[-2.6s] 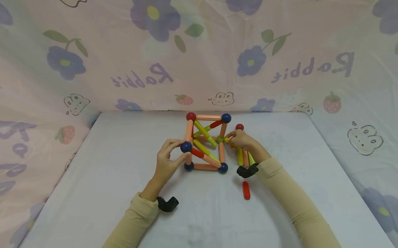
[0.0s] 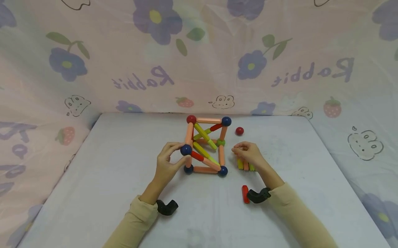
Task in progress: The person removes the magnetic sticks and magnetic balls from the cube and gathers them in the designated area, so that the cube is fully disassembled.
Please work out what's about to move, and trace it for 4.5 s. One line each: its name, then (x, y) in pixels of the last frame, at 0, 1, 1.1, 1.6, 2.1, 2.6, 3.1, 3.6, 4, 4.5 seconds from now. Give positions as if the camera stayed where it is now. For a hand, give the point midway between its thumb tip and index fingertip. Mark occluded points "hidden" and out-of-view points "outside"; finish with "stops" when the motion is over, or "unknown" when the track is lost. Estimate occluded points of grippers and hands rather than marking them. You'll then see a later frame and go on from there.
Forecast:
short light green magnetic stick: (212, 145) (210, 143) (211, 143) (213, 144) (216, 146) (226, 153) (242, 174) (251, 185) (255, 190) (252, 193)
right hand: (236, 149) (211, 143) (211, 142) (211, 144) (211, 146) (223, 153) (238, 168) (249, 180) (252, 187) (251, 189)

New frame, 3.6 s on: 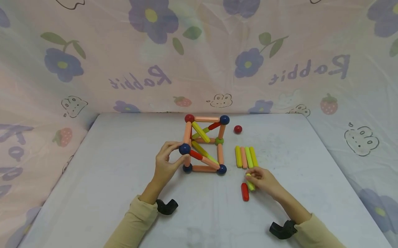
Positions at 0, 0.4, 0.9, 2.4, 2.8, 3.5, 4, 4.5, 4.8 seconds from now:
short light green magnetic stick: (250, 183) (254, 188) (250, 191) stops
long yellow magnetic stick: (201, 132) (201, 132) (201, 132) (200, 132) (200, 131) (200, 133) (217, 141) (249, 151) (260, 153)
right hand: (248, 178) (251, 185) (250, 187) (201, 131) (198, 128) (198, 130) (215, 141) (248, 147) (259, 151)

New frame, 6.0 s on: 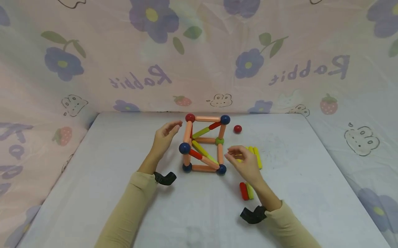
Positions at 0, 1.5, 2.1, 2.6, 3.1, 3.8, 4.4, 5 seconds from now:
magnetic stick and ball cube: (205, 144) (199, 144) (196, 143) (198, 147) stops
blue magnetic ball: (184, 148) (186, 154) (203, 156) (220, 149) (223, 149) stops
long pink magnetic stick: (188, 132) (183, 138) (188, 144) (200, 147) (203, 149) stops
long pink magnetic stick: (186, 159) (187, 165) (203, 162) (217, 160) (219, 159) stops
long pink magnetic stick: (210, 163) hidden (213, 159) (214, 150) (215, 141) stops
left hand: (181, 124) (180, 122) (176, 133) (181, 146) (187, 148) (201, 150) stops
right hand: (229, 153) (187, 155) (202, 156) (220, 149) (219, 149) (221, 148) stops

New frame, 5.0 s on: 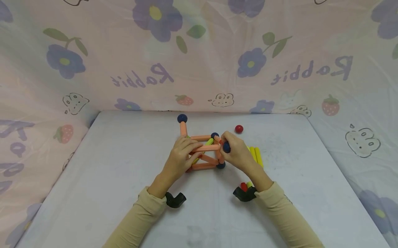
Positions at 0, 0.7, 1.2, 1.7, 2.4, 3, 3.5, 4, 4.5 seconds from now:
blue magnetic ball: (227, 147) (254, 131) (250, 130) stops
long pink magnetic stick: (205, 147) (205, 148) (205, 148) (205, 148) (205, 148) (203, 146) (201, 147) (201, 146) (225, 144)
left hand: (204, 151) (202, 150) (191, 151) (188, 151) (187, 150) (186, 148) stops
right hand: (224, 146) (251, 130) (250, 130) (249, 130) (253, 129) (208, 144) (190, 149) (189, 148) (219, 137)

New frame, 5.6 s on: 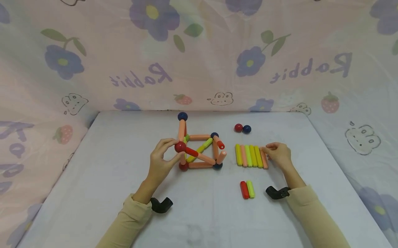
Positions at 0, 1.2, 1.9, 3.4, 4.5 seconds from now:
long pink magnetic stick: (221, 158) (225, 155) (262, 148) (267, 156) (267, 156)
short red magnetic stick: (221, 145) (221, 145) (221, 145) (220, 145) (248, 172)
right hand: (266, 148) (223, 160) (264, 154) (222, 146) (249, 171)

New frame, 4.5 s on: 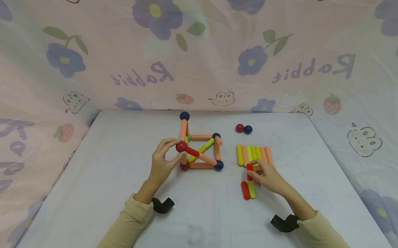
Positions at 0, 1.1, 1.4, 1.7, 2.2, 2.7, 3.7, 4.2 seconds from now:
short red magnetic stick: (250, 172) (256, 191) stops
long pink magnetic stick: (219, 141) (219, 141) (219, 141) (219, 141) (223, 141) (228, 136) (276, 153) (275, 158)
right hand: (250, 171) (245, 163) (223, 143) (219, 138) (220, 139) (222, 137) (276, 151) (278, 155)

